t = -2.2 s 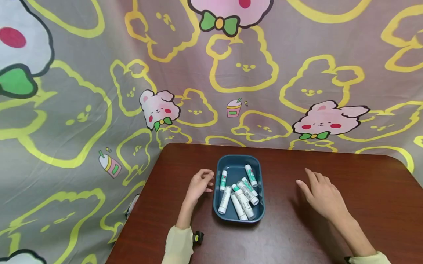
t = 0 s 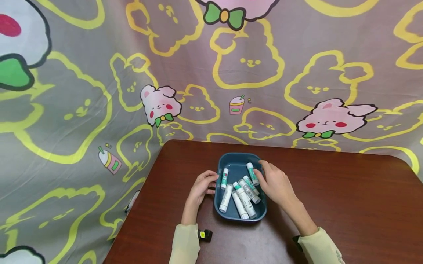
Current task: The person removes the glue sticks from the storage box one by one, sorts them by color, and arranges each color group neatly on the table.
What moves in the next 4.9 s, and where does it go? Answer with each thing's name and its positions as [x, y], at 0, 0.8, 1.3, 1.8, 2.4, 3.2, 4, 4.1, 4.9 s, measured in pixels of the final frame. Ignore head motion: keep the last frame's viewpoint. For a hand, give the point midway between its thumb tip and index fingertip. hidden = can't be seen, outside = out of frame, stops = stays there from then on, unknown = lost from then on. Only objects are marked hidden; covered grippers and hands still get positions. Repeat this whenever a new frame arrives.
small green and white glue stick: [225, 178] [225, 178] [225, 178] [225, 178] [225, 178] [223, 179] [223, 178] [223, 177] [235, 174]
right hand: [256, 167] [237, 168] [230, 168] [227, 169] [227, 173] [224, 174] [223, 173] [223, 172] [235, 169]

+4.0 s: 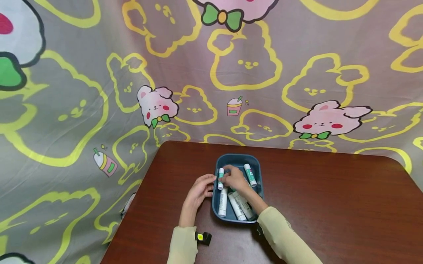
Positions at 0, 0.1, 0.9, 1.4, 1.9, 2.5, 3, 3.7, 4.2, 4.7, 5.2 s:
small green and white glue stick: [221, 179] [221, 178] [233, 176] [247, 173] [259, 172] [271, 175] [277, 176] [284, 178] [284, 180] stops
right hand: [220, 174] [221, 173] [233, 170] [247, 167] [259, 166] [273, 170] [279, 173] [285, 175] [285, 179] [286, 179] [288, 182]

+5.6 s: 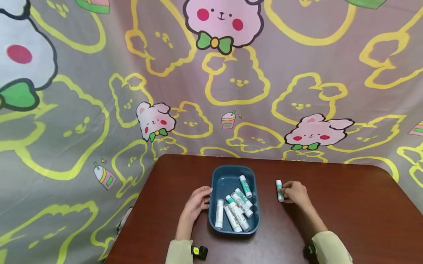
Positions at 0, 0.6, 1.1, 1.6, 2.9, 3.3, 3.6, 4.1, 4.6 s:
large green and white glue stick: [246, 186] [246, 186] [246, 186] [246, 186] [243, 184] [238, 186] stops
right hand: [282, 191] [285, 184] [273, 181] [256, 181] [238, 180] [235, 183] [236, 187] [236, 188] [234, 184]

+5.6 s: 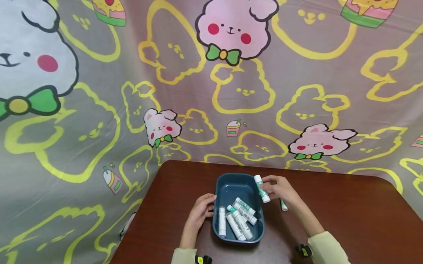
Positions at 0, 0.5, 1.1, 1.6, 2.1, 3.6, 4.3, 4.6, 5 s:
large green and white glue stick: [262, 188] [275, 189] [285, 193] [290, 195] [293, 198] stops
right hand: [260, 184] [275, 184] [285, 189] [291, 190] [293, 194] stops

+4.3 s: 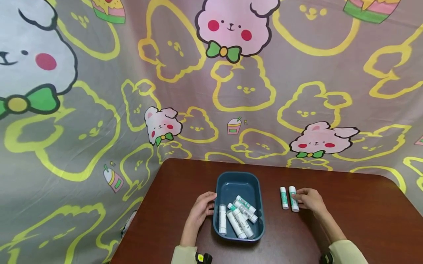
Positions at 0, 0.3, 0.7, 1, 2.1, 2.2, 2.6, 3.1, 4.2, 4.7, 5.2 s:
right hand: [295, 195] [295, 195] [295, 194] [296, 194] [294, 195] [294, 195] [295, 195] [297, 193] [290, 184] [284, 183] [276, 182]

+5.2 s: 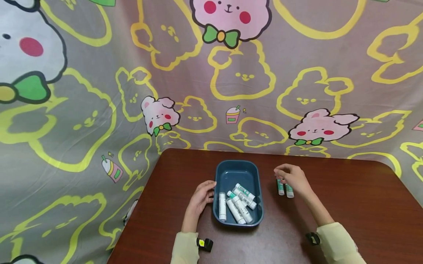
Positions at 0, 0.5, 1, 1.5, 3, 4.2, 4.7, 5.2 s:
green and white glue stick: [245, 191] [245, 191] [245, 191] [245, 191] [243, 191] [241, 187] [243, 182] [246, 181]
right hand: [275, 171] [265, 172] [255, 175] [243, 181] [240, 189] [240, 187] [240, 179] [244, 176]

